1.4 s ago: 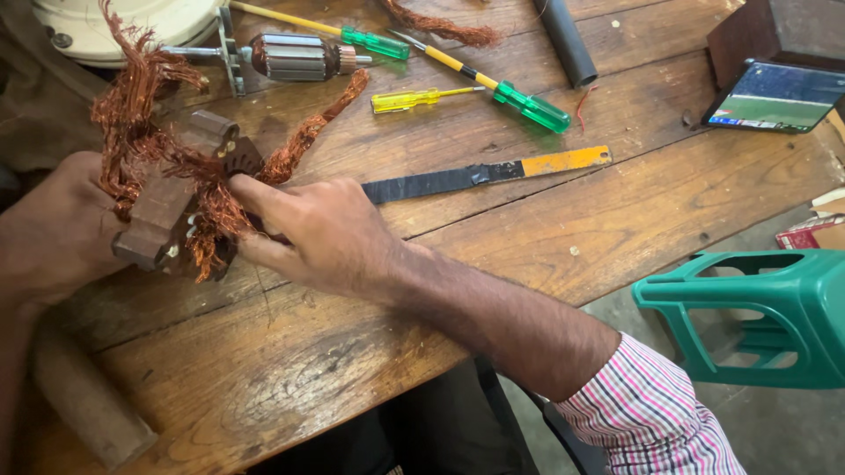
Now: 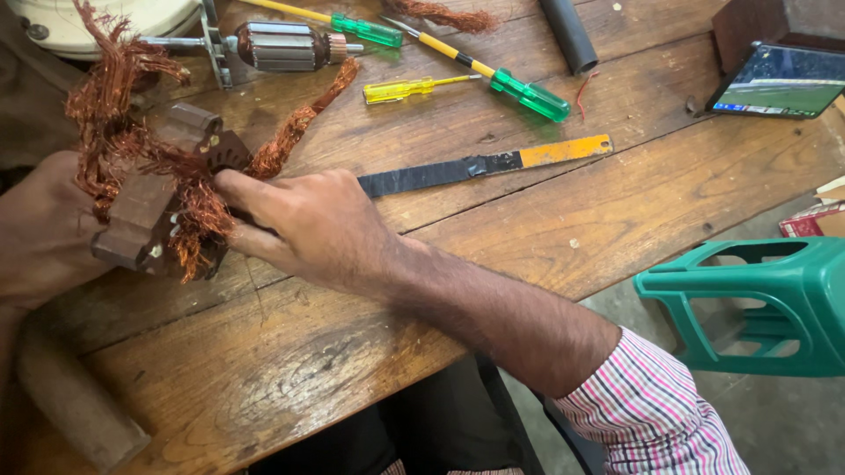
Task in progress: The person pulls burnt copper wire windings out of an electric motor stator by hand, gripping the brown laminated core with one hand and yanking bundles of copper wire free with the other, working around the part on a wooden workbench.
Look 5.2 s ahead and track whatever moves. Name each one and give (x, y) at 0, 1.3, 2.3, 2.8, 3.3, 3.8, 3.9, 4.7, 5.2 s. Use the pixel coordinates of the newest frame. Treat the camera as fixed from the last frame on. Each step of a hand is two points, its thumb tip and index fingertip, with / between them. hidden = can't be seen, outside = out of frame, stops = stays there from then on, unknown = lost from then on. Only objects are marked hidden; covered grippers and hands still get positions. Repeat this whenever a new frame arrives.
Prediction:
brown motor stator with copper windings: (169, 189) (169, 207) (159, 207) (168, 199) (178, 197) (182, 195) (182, 196) (184, 198) (199, 190)
left hand: (167, 227)/(195, 191) (160, 227)/(186, 205) (138, 226)/(147, 230) (149, 223)/(173, 207) (183, 221)/(213, 190) (180, 234)/(207, 213) (184, 229)/(209, 207) (191, 223)/(199, 219) (162, 208)/(151, 175)
right hand: (226, 240)/(224, 174) (213, 245)/(212, 191) (195, 237)/(196, 184) (211, 235)/(211, 181) (225, 239)/(223, 187) (239, 238)/(244, 204) (232, 233)/(235, 193) (221, 229)/(221, 177) (231, 240)/(244, 223)

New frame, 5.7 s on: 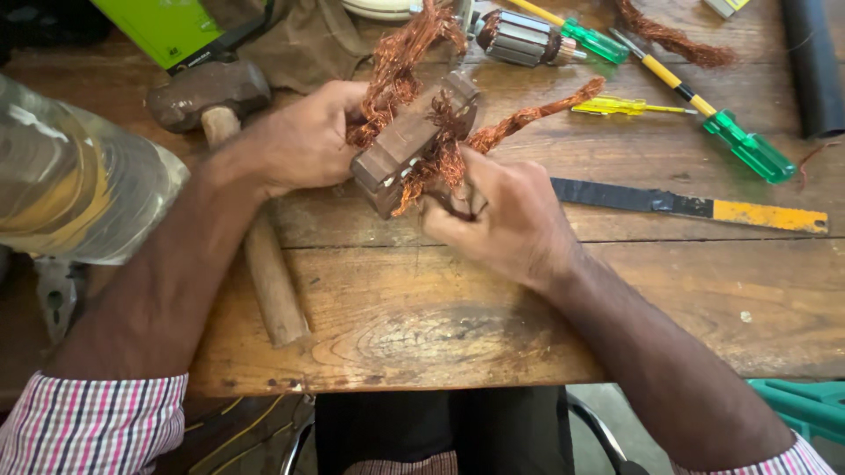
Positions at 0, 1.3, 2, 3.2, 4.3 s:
brown motor stator with copper windings: (416, 142) (419, 142) (425, 145) (428, 144) (421, 208)
left hand: (399, 160)/(416, 134) (393, 190)/(412, 167) (396, 180)/(403, 160) (396, 176)/(417, 155) (350, 374)/(317, 283)
right hand: (436, 203)/(460, 203) (443, 196)/(453, 165) (444, 207)/(458, 177) (437, 195)/(456, 154) outside

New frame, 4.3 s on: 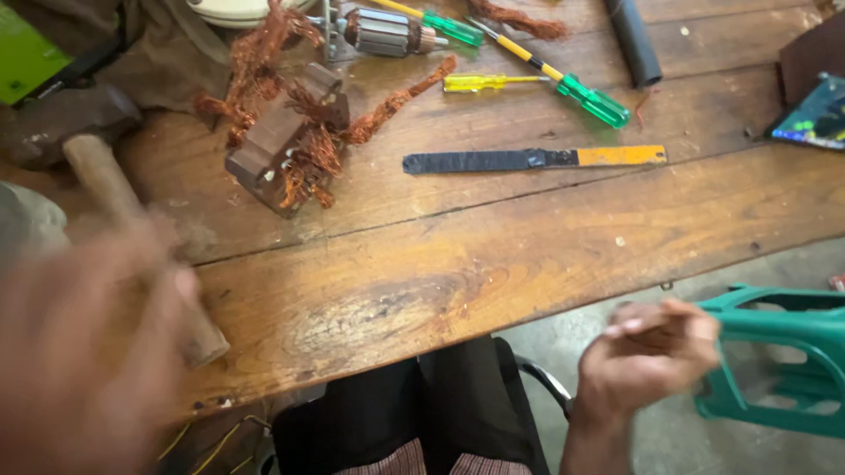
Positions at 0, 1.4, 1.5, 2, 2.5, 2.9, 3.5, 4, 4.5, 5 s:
brown motor stator with copper windings: (288, 137) (288, 137) (288, 137) (288, 137) (288, 137) (288, 137) (288, 137) (288, 137) (288, 137) (283, 106)
left hand: (245, 264)/(199, 191) (607, 450)/(595, 426) (606, 448)/(598, 431) (621, 460)/(630, 457) (620, 459)/(624, 458) (609, 454)/(628, 448) (481, 408)/(483, 389) (244, 160)/(241, 144) (255, 140)/(252, 81) (268, 144)/(282, 134)
right hand: (719, 321)/(672, 305) (595, 305)/(570, 296) (592, 296)/(570, 289) (571, 390)/(585, 387) (543, 417)/(550, 404) (578, 316)/(590, 305) (711, 265)/(706, 258) (504, 8)/(501, 3) (561, 81)/(551, 72) (331, 168)/(355, 153)

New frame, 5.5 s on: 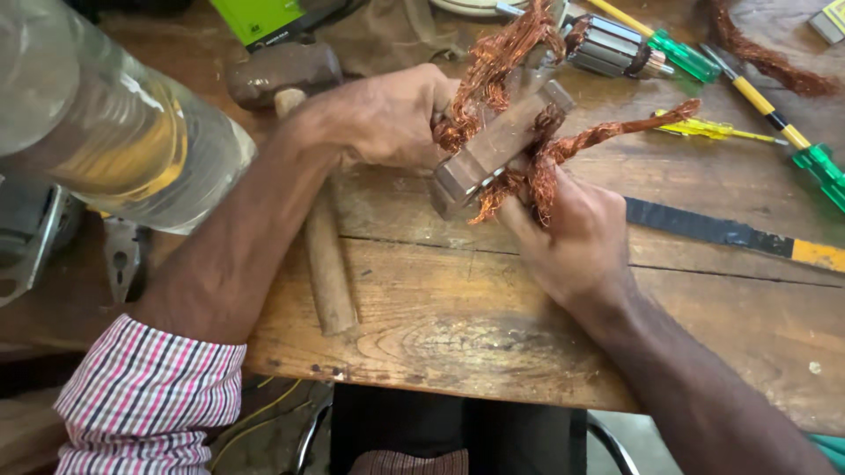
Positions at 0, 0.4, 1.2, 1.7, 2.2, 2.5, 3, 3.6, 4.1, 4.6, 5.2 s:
brown motor stator with copper windings: (502, 145) (506, 156) (509, 165) (506, 167) (507, 157) (493, 157) (506, 161) (486, 154) (495, 155) (510, 165) (518, 159)
left hand: (452, 169)/(473, 163) (447, 151)/(448, 130) (472, 177)/(487, 174) (458, 165)/(480, 161) (449, 174)/(462, 165) (425, 185)/(431, 171) (476, 186)/(472, 176) (448, 185)/(466, 158) (467, 190)/(473, 154) (464, 184)/(484, 167) (496, 162)/(503, 147)
right hand: (506, 204)/(519, 176) (507, 209)/(520, 177) (509, 208)/(521, 189) (489, 205)/(505, 184) (502, 209)/(524, 178) (505, 207)/(524, 168) (507, 207)/(526, 174) outside/(824, 285) outside (487, 234)/(525, 204) (508, 214)/(518, 191)

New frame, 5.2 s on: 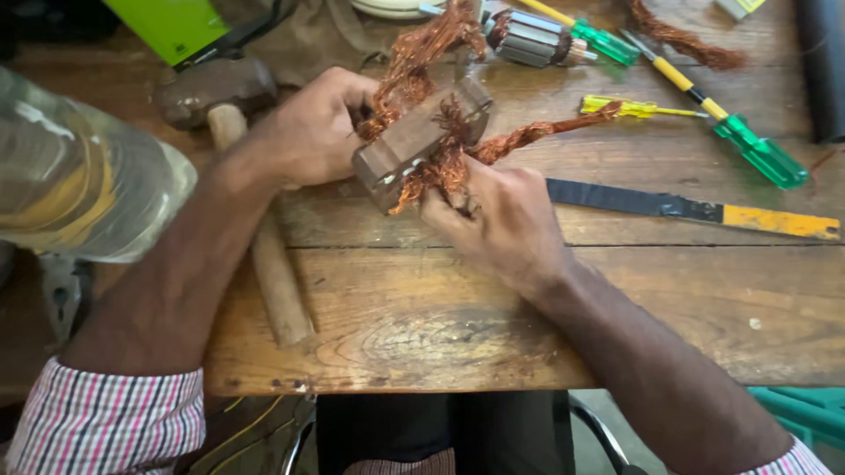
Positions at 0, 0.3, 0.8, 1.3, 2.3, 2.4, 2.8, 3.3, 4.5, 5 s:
brown motor stator with copper windings: (421, 142) (421, 141) (419, 143) (408, 148) stops
left hand: (415, 150)/(423, 136) (412, 153)/(426, 132) (397, 169)/(405, 161) (391, 172)/(396, 170) (390, 183)/(405, 163) (387, 179)/(399, 166) (372, 185)/(388, 173) (388, 175)/(392, 173) (391, 154)/(394, 134) (404, 153)/(406, 151)
right hand: (432, 198)/(441, 176) (439, 195)/(450, 204) (434, 191)/(448, 169) (433, 201)/(446, 160) (420, 205)/(446, 139) (415, 210)/(441, 137) (443, 196)/(438, 171) (452, 196)/(446, 162) outside unknown

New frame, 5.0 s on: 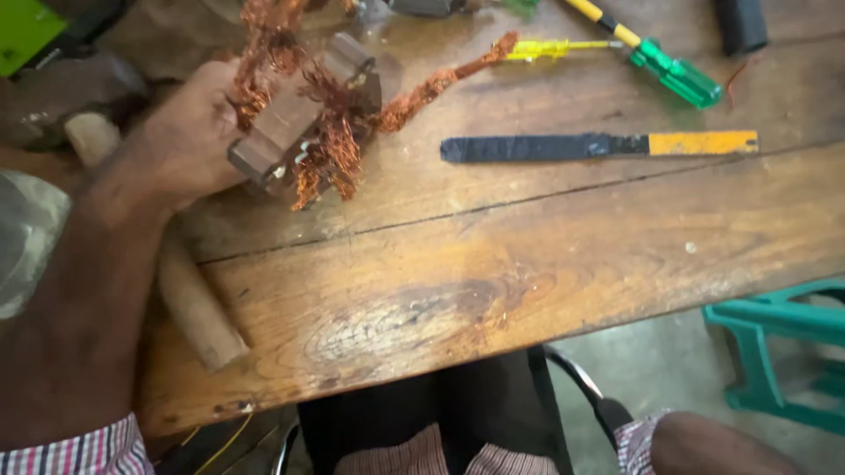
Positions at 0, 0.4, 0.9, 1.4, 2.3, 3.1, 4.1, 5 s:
left hand: (305, 127)/(311, 125) (303, 131)/(306, 117) (295, 134)/(315, 104) (269, 148)/(310, 128) (278, 155)/(311, 119) (286, 166)/(306, 150) (283, 153)/(288, 129) (284, 165)/(292, 156)

